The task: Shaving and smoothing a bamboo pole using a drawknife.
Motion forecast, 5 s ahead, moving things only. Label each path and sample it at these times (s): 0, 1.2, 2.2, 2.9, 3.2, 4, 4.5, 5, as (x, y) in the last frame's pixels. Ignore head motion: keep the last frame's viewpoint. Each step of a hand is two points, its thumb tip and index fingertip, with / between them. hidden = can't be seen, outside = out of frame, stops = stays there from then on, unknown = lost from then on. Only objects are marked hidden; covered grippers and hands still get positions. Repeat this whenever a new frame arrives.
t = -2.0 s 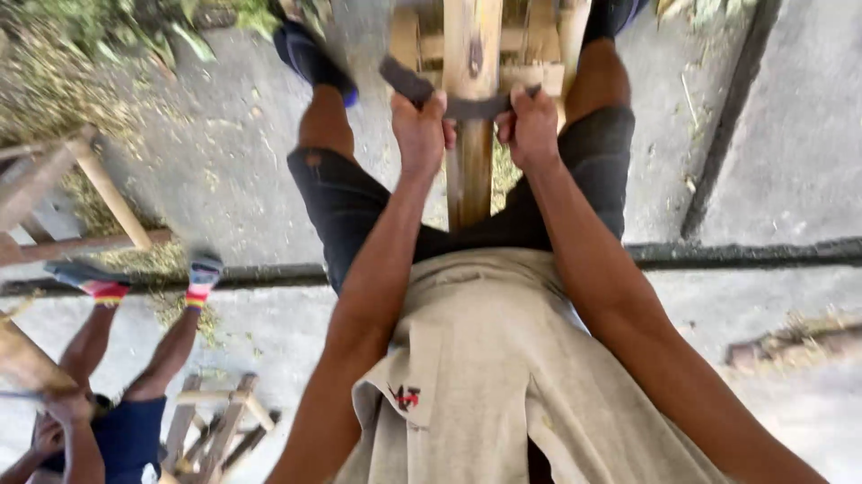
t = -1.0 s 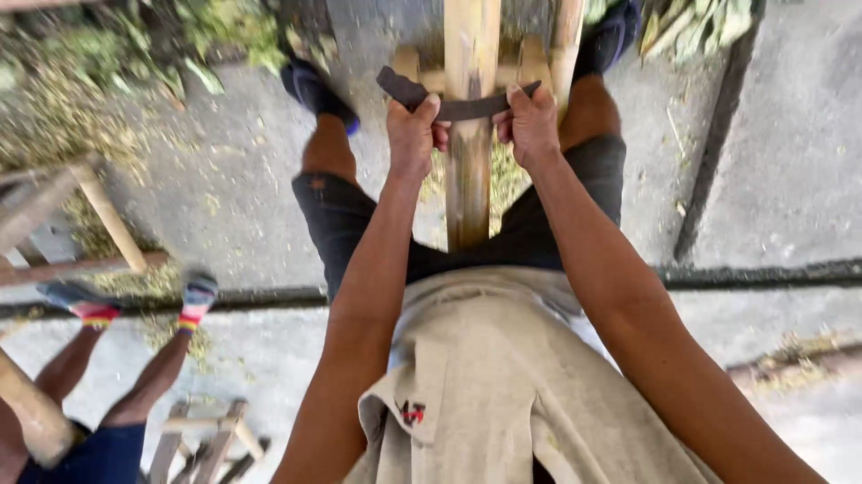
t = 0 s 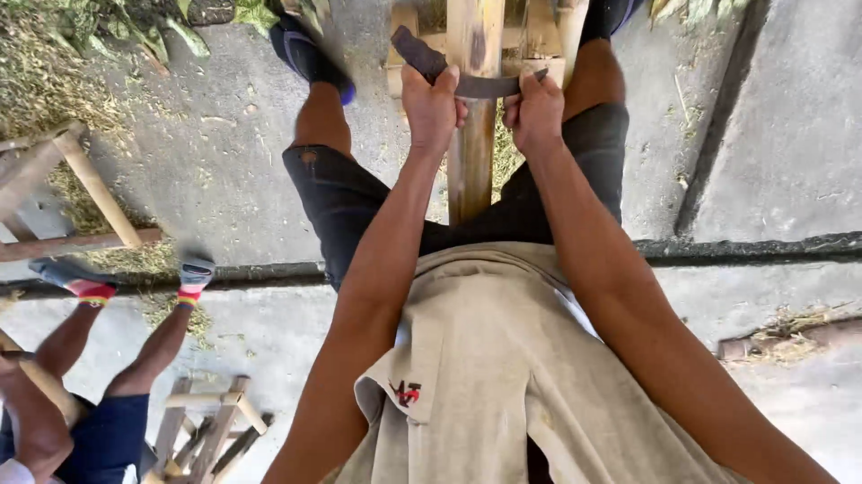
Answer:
curved dark metal knife: (473, 86) (472, 130) (470, 96) (468, 99) (462, 65) (478, 114) (381, 87) (396, 77)
left hand: (451, 84)/(440, 88) (449, 86)/(441, 81) (447, 82)/(432, 86) (440, 86)/(428, 88) (433, 59)/(429, 65) (452, 140)/(442, 120) (407, 128)/(407, 128) (418, 119)/(419, 121)
right hand: (521, 87)/(518, 105) (520, 85)/(523, 74) (523, 92)/(522, 95) (522, 82)/(520, 90) (520, 30)/(518, 42) (523, 55)/(519, 70) (470, 152)/(480, 98) (481, 173)/(474, 125)

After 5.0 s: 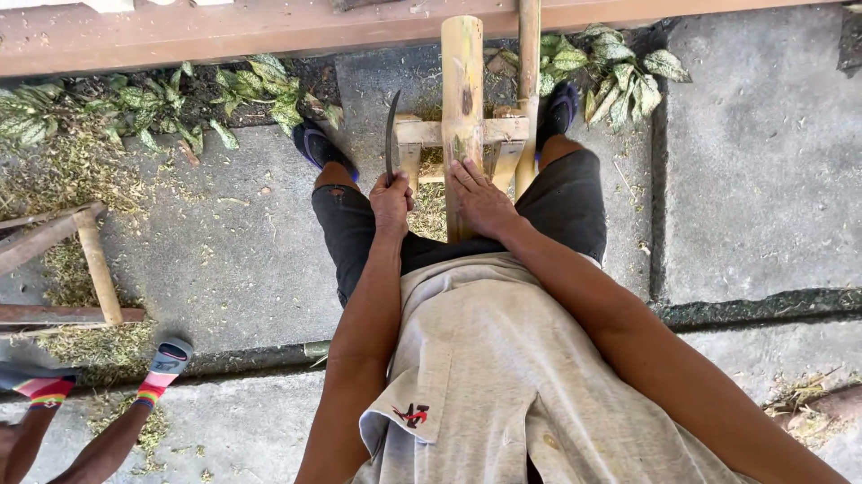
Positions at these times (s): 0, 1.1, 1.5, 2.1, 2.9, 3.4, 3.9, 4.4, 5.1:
curved dark metal knife: (389, 141) (401, 150) (396, 151) (399, 153) (401, 150) (395, 142) (442, 140) (450, 143) (447, 153)
thick scraped bamboo pole: (463, 132) (458, 127) (449, 122) (449, 127) (460, 131) (459, 124) (466, 126) stops
left hand: (405, 173)/(406, 176) (413, 178)/(414, 181) (408, 179)/(408, 183) (411, 183)/(411, 188) (406, 180)/(405, 184) (403, 178)/(400, 178) (410, 150)/(420, 140) (420, 124)/(420, 124) (413, 133)/(415, 133)
right hand: (458, 213)/(450, 175) (449, 197)/(450, 177) (439, 198)/(446, 179) (429, 200)/(464, 177) (440, 194)/(471, 176) (437, 199)/(469, 180) (441, 204)/(484, 174) (440, 211)/(478, 185) (437, 210)/(474, 188)

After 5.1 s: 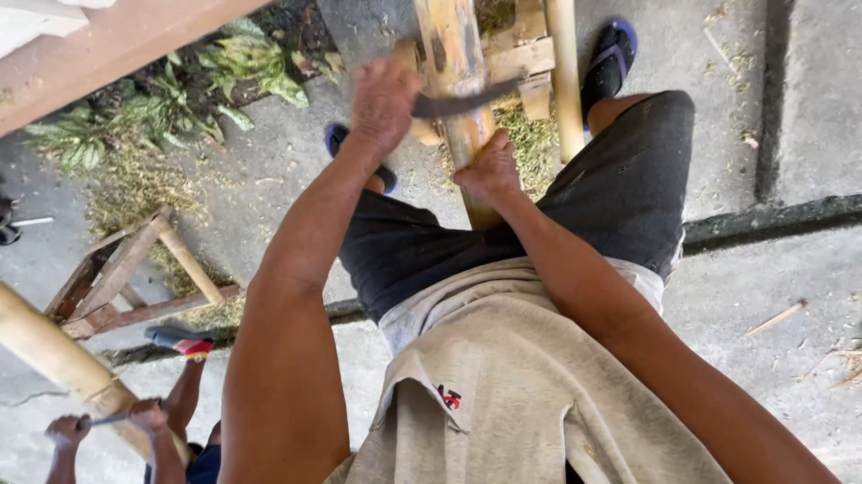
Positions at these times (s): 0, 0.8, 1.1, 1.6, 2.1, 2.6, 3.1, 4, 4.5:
curved dark metal knife: (455, 105) (456, 98) (470, 123) (457, 94) (453, 102) (458, 125) (467, 92) (454, 93) (456, 94)
left hand: (407, 92)/(409, 92) (402, 96)/(409, 85) (425, 104)/(427, 102) (396, 80)/(406, 72) (404, 91)/(398, 89) (412, 101)/(406, 108) (413, 77)/(419, 72) (398, 73)/(398, 77) (401, 80)/(403, 78)

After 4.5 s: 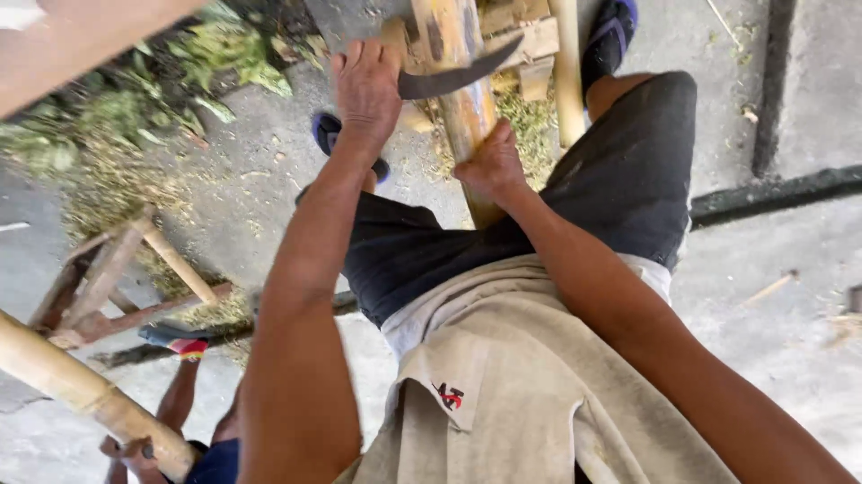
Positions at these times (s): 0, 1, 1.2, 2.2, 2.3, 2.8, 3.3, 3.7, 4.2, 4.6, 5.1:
curved dark metal knife: (450, 81) (492, 114) (494, 121) (437, 61) (350, 32) (390, 139) (358, 157) (369, 142) (384, 159) (404, 144) (473, 155)
thick scraped bamboo pole: (457, 67) (470, 83) (470, 82) (473, 78) (468, 75) (467, 72) (457, 95) stops
left hand: (391, 67)/(393, 65) (432, 103)/(436, 90) (432, 81)/(427, 83) (386, 40)/(390, 50) (340, 57)/(340, 55) (420, 192)/(407, 191) (381, 189)/(391, 195) (374, 190)/(385, 196) (388, 221)/(397, 214) (405, 197)/(410, 202) (450, 189)/(451, 195)
right hand: (459, 174)/(503, 133) (467, 173)/(514, 125) (475, 180)/(516, 129) (464, 163)/(512, 125) (469, 172)/(524, 120) (468, 161)/(508, 118) (493, 130)/(516, 93) (685, 96)/(681, 71) (663, 84)/(654, 70) (653, 93)/(648, 72) (536, 139)/(537, 98)

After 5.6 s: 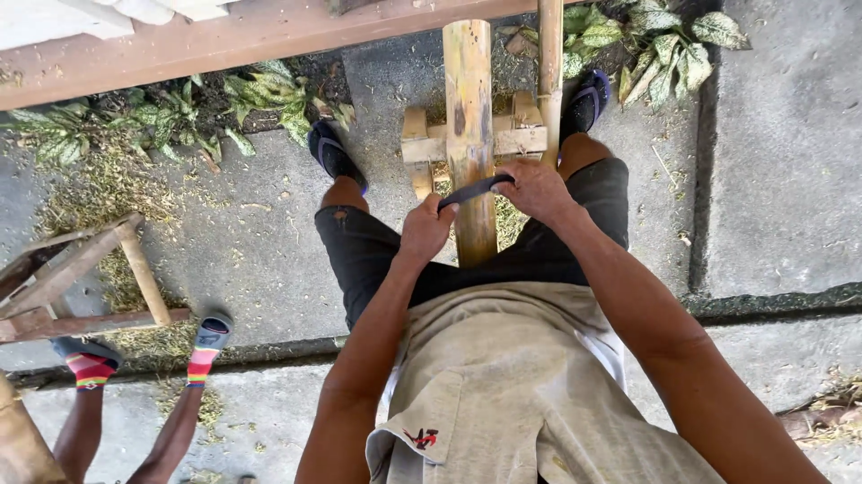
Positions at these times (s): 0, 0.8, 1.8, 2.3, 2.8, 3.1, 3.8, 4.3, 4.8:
curved dark metal knife: (471, 191) (474, 60) (466, 68) (475, 85) (473, 86) (471, 87) (468, 89) (469, 121) (471, 138)
left hand: (456, 206)/(445, 208) (456, 70)/(438, 76) (460, 74)/(443, 67) (459, 96)/(441, 101) (438, 75)/(433, 76) (440, 80)/(436, 89) (452, 97)/(439, 88) (453, 131)/(440, 129) (454, 152)/(444, 149)
right hand: (494, 189)/(501, 177) (494, 64)/(505, 52) unknown

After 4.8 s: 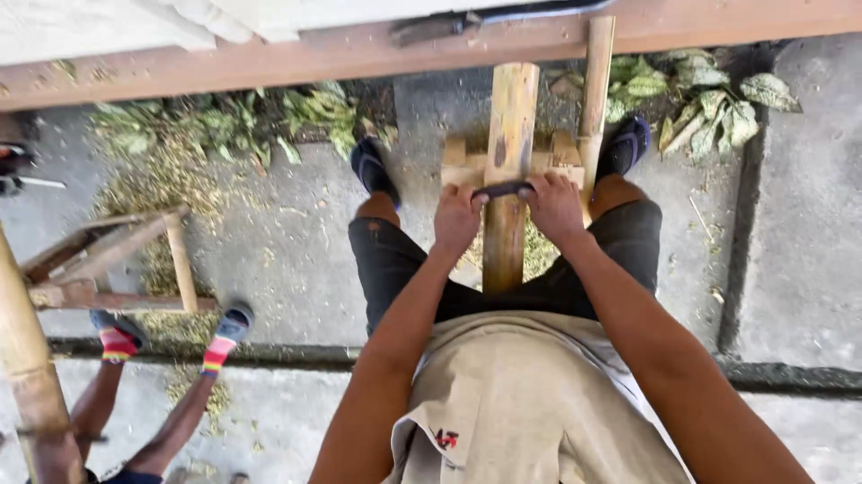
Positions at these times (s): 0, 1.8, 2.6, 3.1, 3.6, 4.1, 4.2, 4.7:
curved dark metal knife: (502, 188) hidden (509, 163) (504, 180) (505, 186) (506, 193) (506, 198) (506, 183)
left hand: (484, 199)/(474, 195) (480, 126)/(473, 125) (489, 169)/(478, 165) (484, 184)/(472, 182) (484, 144)/(475, 138) (488, 198)/(474, 195) stops

